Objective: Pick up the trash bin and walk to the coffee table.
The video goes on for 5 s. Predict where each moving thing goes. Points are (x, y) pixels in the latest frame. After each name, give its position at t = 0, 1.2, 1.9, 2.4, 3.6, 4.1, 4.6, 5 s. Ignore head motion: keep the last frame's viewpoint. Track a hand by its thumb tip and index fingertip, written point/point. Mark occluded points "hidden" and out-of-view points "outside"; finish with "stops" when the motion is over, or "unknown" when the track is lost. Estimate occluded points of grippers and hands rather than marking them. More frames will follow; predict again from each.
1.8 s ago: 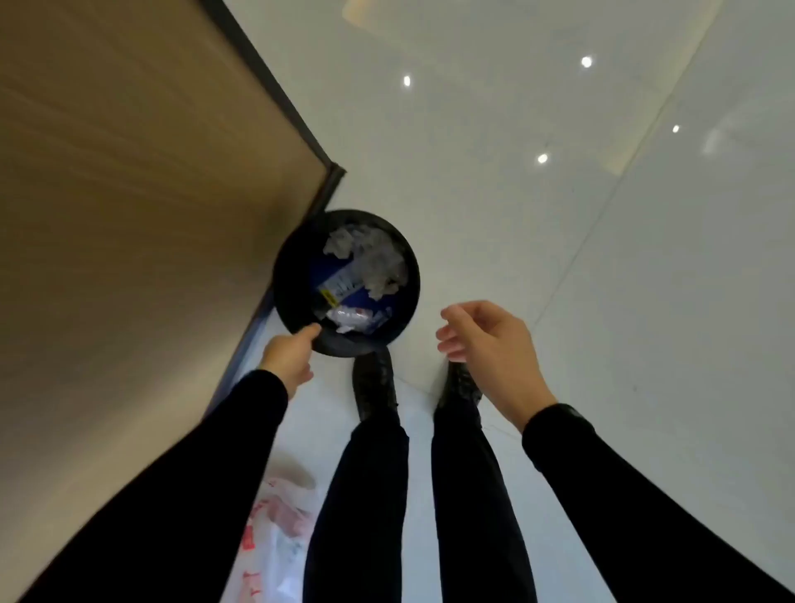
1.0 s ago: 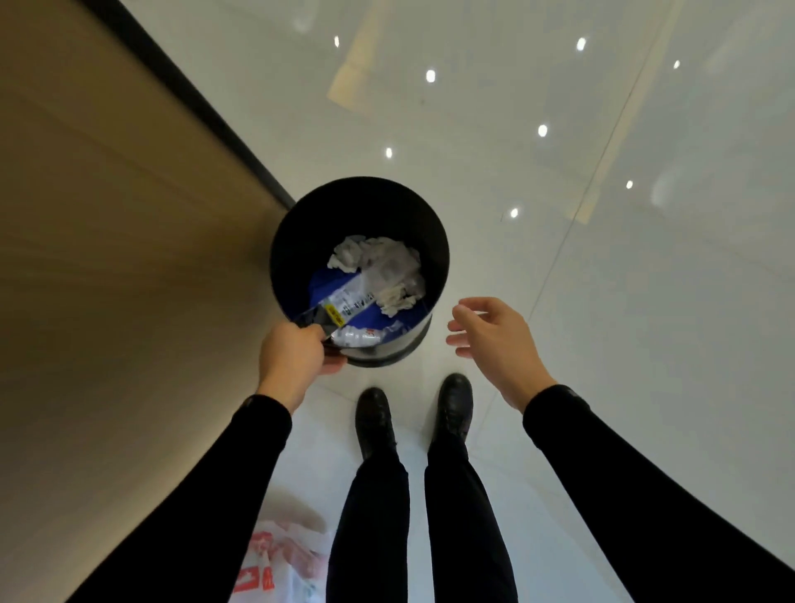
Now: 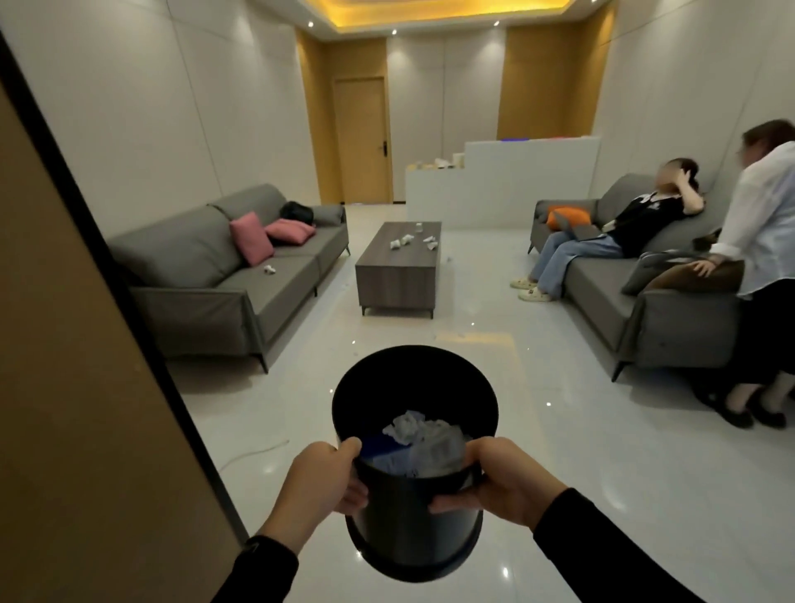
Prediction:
black trash bin: (415, 454) (543, 326) (517, 266) (511, 243) (478, 205) (475, 201) (463, 208) (458, 218)
left hand: (355, 440)/(362, 475) (392, 306)/(402, 304) (436, 246)/(440, 247) (450, 225)/(453, 225) (444, 197)/(446, 196) (448, 191)/(450, 189) (438, 195)/(440, 193) (435, 203)/(437, 200)
right hand: (461, 477)/(430, 450) (571, 336)/(559, 328) (533, 271)/(526, 262) (523, 241)/(519, 240) (486, 203)/(485, 202) (485, 198)/(481, 199) (473, 204)/(470, 205) (468, 212)/(465, 214)

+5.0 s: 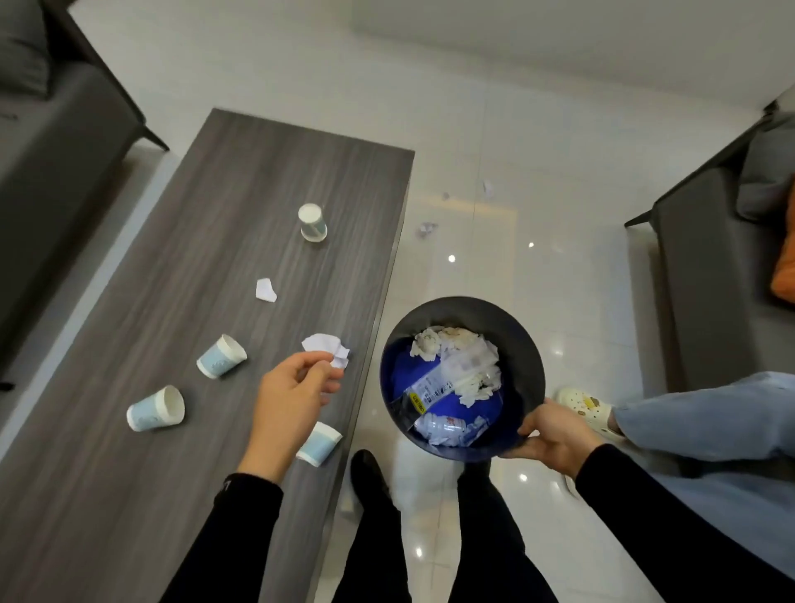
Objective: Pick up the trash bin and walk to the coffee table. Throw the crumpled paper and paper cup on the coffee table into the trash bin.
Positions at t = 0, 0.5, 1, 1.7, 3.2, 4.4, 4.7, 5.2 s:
black trash bin: (462, 378) (444, 375) (425, 374) (427, 383) stops
squashed blue paper cup: (319, 444) (319, 444) (319, 444) (319, 444) (323, 409) (424, 399) stops
large crumpled white paper: (325, 347) (325, 347) (325, 347) (325, 347) (380, 332) (416, 367) stops
left hand: (325, 363)/(339, 358) (380, 385)/(390, 376) (389, 392)/(398, 384) (398, 384)/(403, 378) (304, 393)/(300, 383) (364, 359)/(361, 355) (280, 377)/(280, 372) (165, 420)/(135, 386)
right hand: (526, 439)/(506, 399) (500, 389)/(480, 372) (467, 377)/(452, 368) (459, 364)/(459, 355) (361, 336)/(356, 337) (407, 335)/(404, 332) (313, 332)/(308, 330) (224, 373)/(203, 334)

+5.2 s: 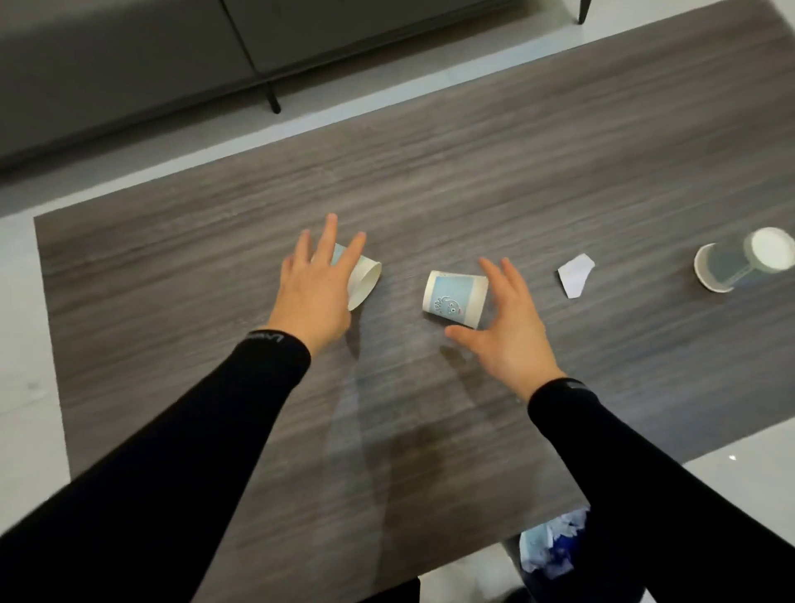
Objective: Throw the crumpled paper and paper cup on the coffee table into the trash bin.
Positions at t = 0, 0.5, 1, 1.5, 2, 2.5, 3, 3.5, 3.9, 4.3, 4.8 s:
blue paper cup: (356, 276) (369, 309) (533, 419) (558, 552) (543, 507) stops
blue paper cup: (455, 298) (472, 306) (627, 448) (615, 576) (572, 546) stops
blue paper cup: (743, 260) (743, 260) (743, 260) (743, 260) (743, 260) (743, 260) (743, 260) (704, 300) (700, 440) (615, 526) (538, 514)
flat white paper scrap: (575, 275) (575, 275) (575, 275) (575, 275) (575, 275) (575, 275) (586, 279) (619, 323) (701, 476) outside hidden
left hand: (340, 301)/(356, 233) (379, 319)/(357, 302) (601, 455)/(576, 434) outside/(618, 589) (679, 571)/(658, 538) (614, 327)/(608, 306) (591, 285)/(589, 273) (632, 314)/(624, 311) (727, 468)/(724, 482) outside/(664, 601) outside
right hand: (447, 332)/(477, 259) (465, 319)/(483, 286) (666, 487)/(689, 480) outside (781, 593)/(771, 569) (755, 399)/(746, 391) (733, 262)/outside (758, 288)/(780, 274) outside outside/(754, 589) outside

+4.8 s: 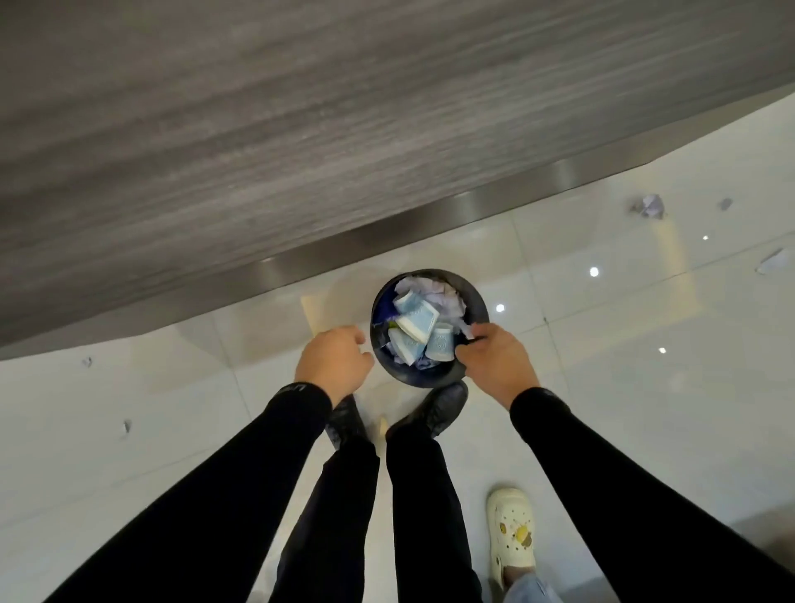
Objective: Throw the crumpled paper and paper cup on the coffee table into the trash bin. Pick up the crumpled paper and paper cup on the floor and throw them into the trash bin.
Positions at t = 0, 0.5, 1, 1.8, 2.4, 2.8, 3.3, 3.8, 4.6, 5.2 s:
black trash bin: (430, 328) (430, 328) (444, 325) outside hidden hidden hidden hidden outside outside
left hand: (367, 351)/(362, 337) (379, 330)/(359, 320) (395, 340)/(399, 343) outside unknown
right hand: (462, 350)/(466, 333) (453, 350)/(451, 338) (498, 349)/(492, 336) unknown

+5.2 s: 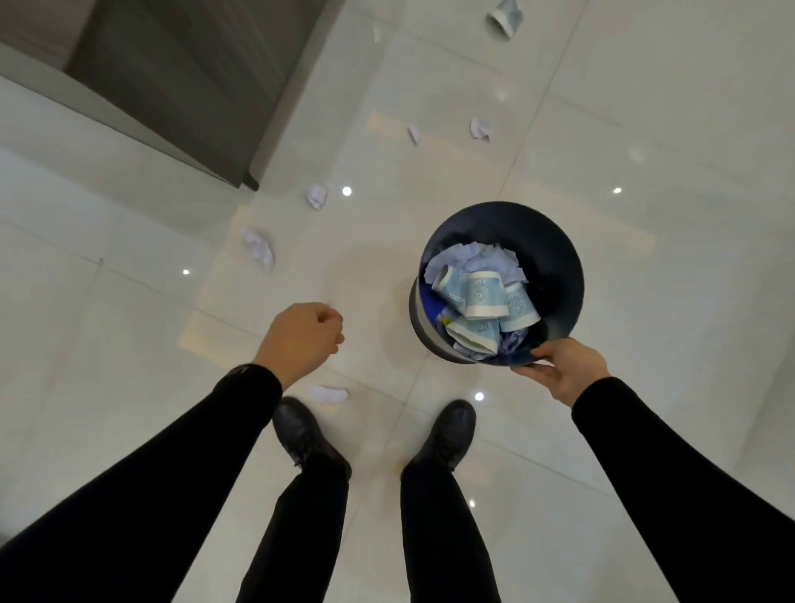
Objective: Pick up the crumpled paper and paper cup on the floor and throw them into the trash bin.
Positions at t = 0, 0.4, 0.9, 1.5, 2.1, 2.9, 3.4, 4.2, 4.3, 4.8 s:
black trash bin: (498, 283) (477, 285) (457, 283) stops
folded white paper piece: (327, 394) (327, 394) (327, 394) (327, 394) (335, 333) (347, 211) (379, 161) (392, 167) (395, 162) (483, 182)
long crumpled white paper: (258, 247) (258, 247) (258, 247) (258, 247) (258, 247) (296, 265) (285, 217) (324, 211) (328, 213) (402, 214)
small crumpled white paper: (316, 195) (316, 195) (316, 195) (316, 195) (316, 195) (316, 195) (316, 195) (326, 202) (329, 206) (409, 191)
left hand: (333, 319)/(344, 329) (348, 314)/(357, 322) (320, 330)/(331, 332) (306, 322)/(315, 315) (316, 308)/(312, 306) (292, 261)/(286, 261) (287, 211)/(284, 206) (324, 201)/(324, 200) (326, 205)/(326, 204) (412, 204)/(414, 201)
right hand: (510, 363)/(518, 362) (498, 346)/(496, 335) (392, 378)/(394, 372) (320, 385)/(321, 373) (337, 345)/(340, 345) (328, 251)/(331, 246) (364, 208)/(376, 214) (370, 187)/(370, 190) (373, 182)/(370, 184) (449, 209)/(447, 216)

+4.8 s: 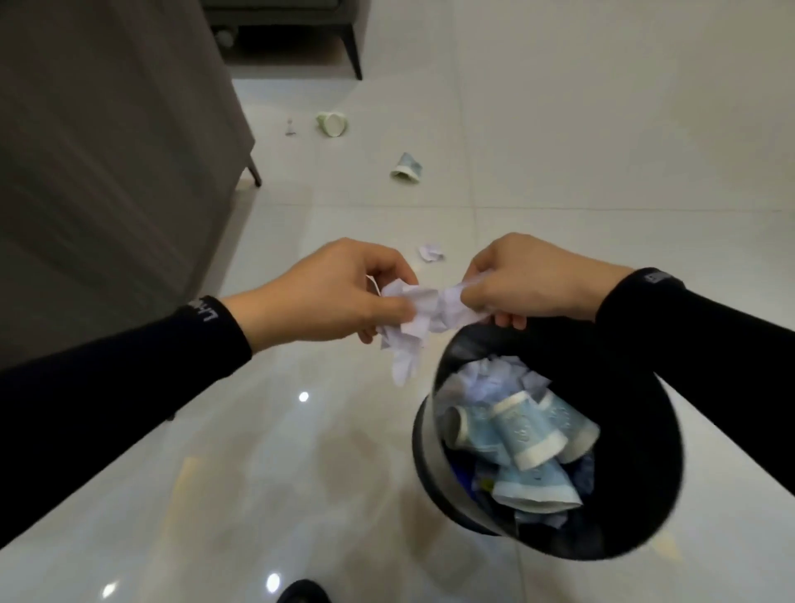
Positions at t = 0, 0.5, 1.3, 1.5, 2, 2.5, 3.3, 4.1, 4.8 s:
black trash bin: (550, 435) (550, 435) (483, 242) (483, 176) (521, 146) (522, 123) (526, 118) stops
folded white paper piece: (452, 306) (549, 129) stops
small white paper scrap: (360, 279) (360, 279) (360, 279) (360, 279) (360, 279) (360, 279) (360, 279) (371, 272) (332, 131)
left hand: (414, 308)/(415, 302) (548, 306)/(546, 299) (367, 123)/(378, 121) (380, 67)/(392, 65) (405, 135)/(409, 139) (455, 116)/(458, 123) (404, 101)/(409, 109) (365, 263)/(367, 265) (333, 121)/(327, 133)
right hand: (471, 298)/(468, 313) (614, 351)/(627, 329) (596, 248)/(578, 253) (587, 179)/(567, 177) (581, 126)/(575, 130) (582, 98)/(572, 103) (463, 98)/(454, 102) (419, 254)/(420, 250) (388, 126)/(403, 141)

